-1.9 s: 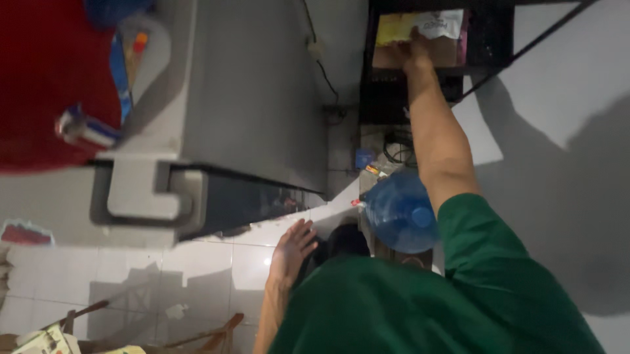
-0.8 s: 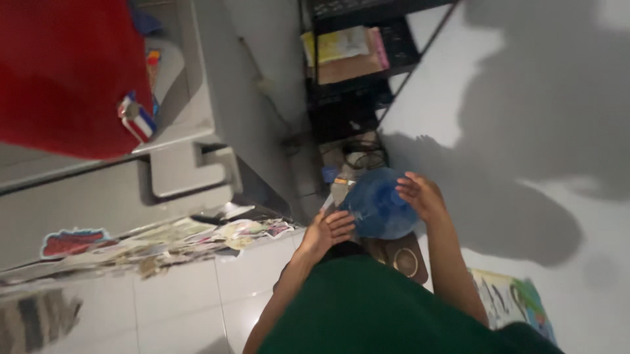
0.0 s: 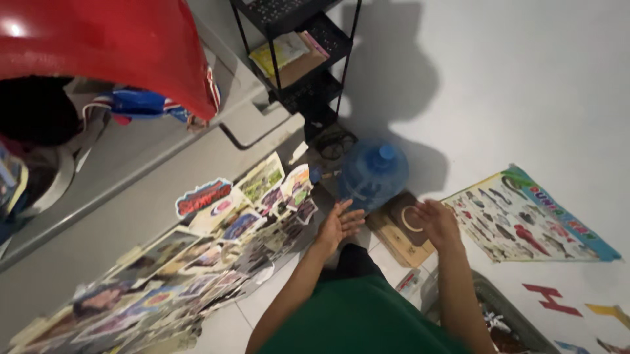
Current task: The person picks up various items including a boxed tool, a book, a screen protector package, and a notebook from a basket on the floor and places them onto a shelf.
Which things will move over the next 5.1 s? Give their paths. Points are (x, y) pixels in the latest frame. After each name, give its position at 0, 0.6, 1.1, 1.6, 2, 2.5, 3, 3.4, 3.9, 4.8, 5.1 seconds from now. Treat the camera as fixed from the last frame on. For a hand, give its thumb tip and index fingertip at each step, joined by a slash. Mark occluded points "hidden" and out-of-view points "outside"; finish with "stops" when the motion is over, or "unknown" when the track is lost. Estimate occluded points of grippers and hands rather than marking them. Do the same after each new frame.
yellow and white wet wipes pack: (279, 53) (279, 53) (287, 55) (344, 51) outside outside (282, 6) outside outside hidden hidden
left hand: (335, 204)/(351, 201) (343, 175)/(352, 175) (331, 174)/(338, 171) (349, 163)/(353, 162) (358, 159)/(362, 159) (346, 165)/(350, 163) (342, 165)/(347, 162) (346, 159)/(352, 158) (361, 185)/(369, 187) (421, 230)/(429, 237) (480, 268)/(486, 278)
right hand: (432, 200)/(426, 200) (313, 56)/(304, 62) (287, 44)/(283, 49) (358, 50)/(356, 45) outside outside outside outside (424, 112)/(421, 109) outside outside

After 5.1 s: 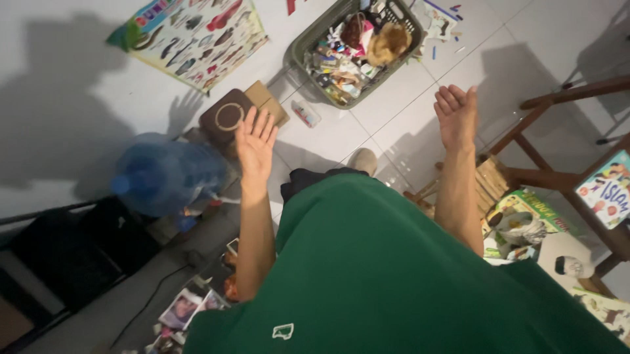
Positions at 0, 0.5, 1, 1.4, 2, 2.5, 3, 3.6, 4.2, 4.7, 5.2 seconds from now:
green floral patterned notebook: hidden hidden hidden (329, 60) (329, 60) (329, 68) (331, 61) (465, 4) outside outside outside
left hand: (239, 124)/(256, 109) (321, 87)/(334, 77) (334, 78)/(350, 74) (333, 71)/(347, 73) (332, 82)/(331, 84) (323, 76)/(323, 80) (331, 76)/(332, 79) (438, 23)/(431, 25) outside outside outside
right hand: (476, 90)/(450, 87) (530, 63)/(498, 64) (477, 66)/(451, 72) (430, 58)/(412, 68) (363, 90)/(358, 94) (385, 70)/(377, 79) (396, 76)/(388, 82) (476, 17)/(476, 14) outside outside outside

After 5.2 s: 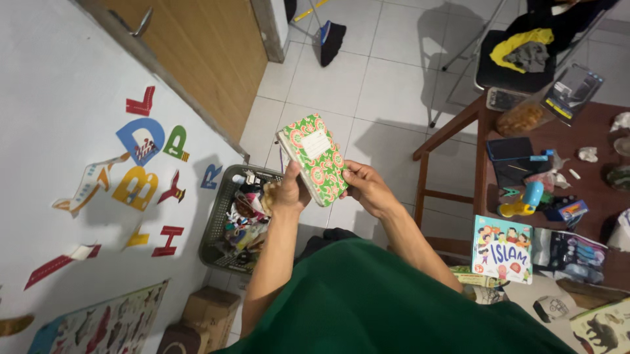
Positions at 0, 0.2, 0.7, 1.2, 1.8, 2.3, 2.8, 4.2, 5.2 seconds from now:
green floral patterned notebook: (315, 159) (326, 158) (361, 151) (334, 176) (300, 190) (301, 177) (313, 173) (330, 170) (339, 177)
left hand: (294, 166)/(320, 139) (308, 159)/(327, 141) (334, 154)/(337, 139) (344, 181)/(331, 152) (312, 196)/(295, 165) (282, 191)/(300, 173) (308, 184)/(321, 165) (325, 187)/(324, 161) (330, 190)/(329, 166)
right hand: (343, 172)/(330, 165) (352, 171)/(346, 155) (380, 172)/(383, 152) (349, 208)/(345, 188) (324, 216)/(313, 190) (339, 191)/(329, 171) (345, 197)/(337, 172) (333, 207)/(343, 185) (362, 196)/(361, 192)

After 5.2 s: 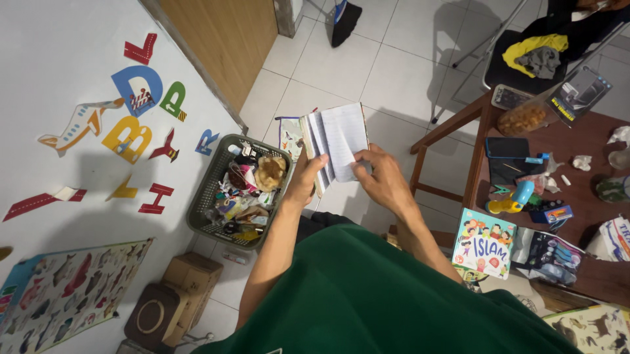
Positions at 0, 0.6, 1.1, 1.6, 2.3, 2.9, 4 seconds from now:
green floral patterned notebook: (335, 146) (334, 143) (338, 142) (339, 142) (342, 145) (329, 145) (294, 157)
left hand: (324, 158)/(326, 135) (296, 157)/(314, 141) (329, 159)/(334, 138) (331, 158)/(335, 143) (310, 155)/(329, 143) (312, 155)/(326, 145) (275, 179)/(283, 161)
right hand: (355, 167)/(354, 164) (379, 154)/(376, 154) (342, 174)/(357, 169) (344, 173)/(360, 165) (380, 153)/(384, 149) (371, 161)/(358, 149) (329, 169)/(324, 158)

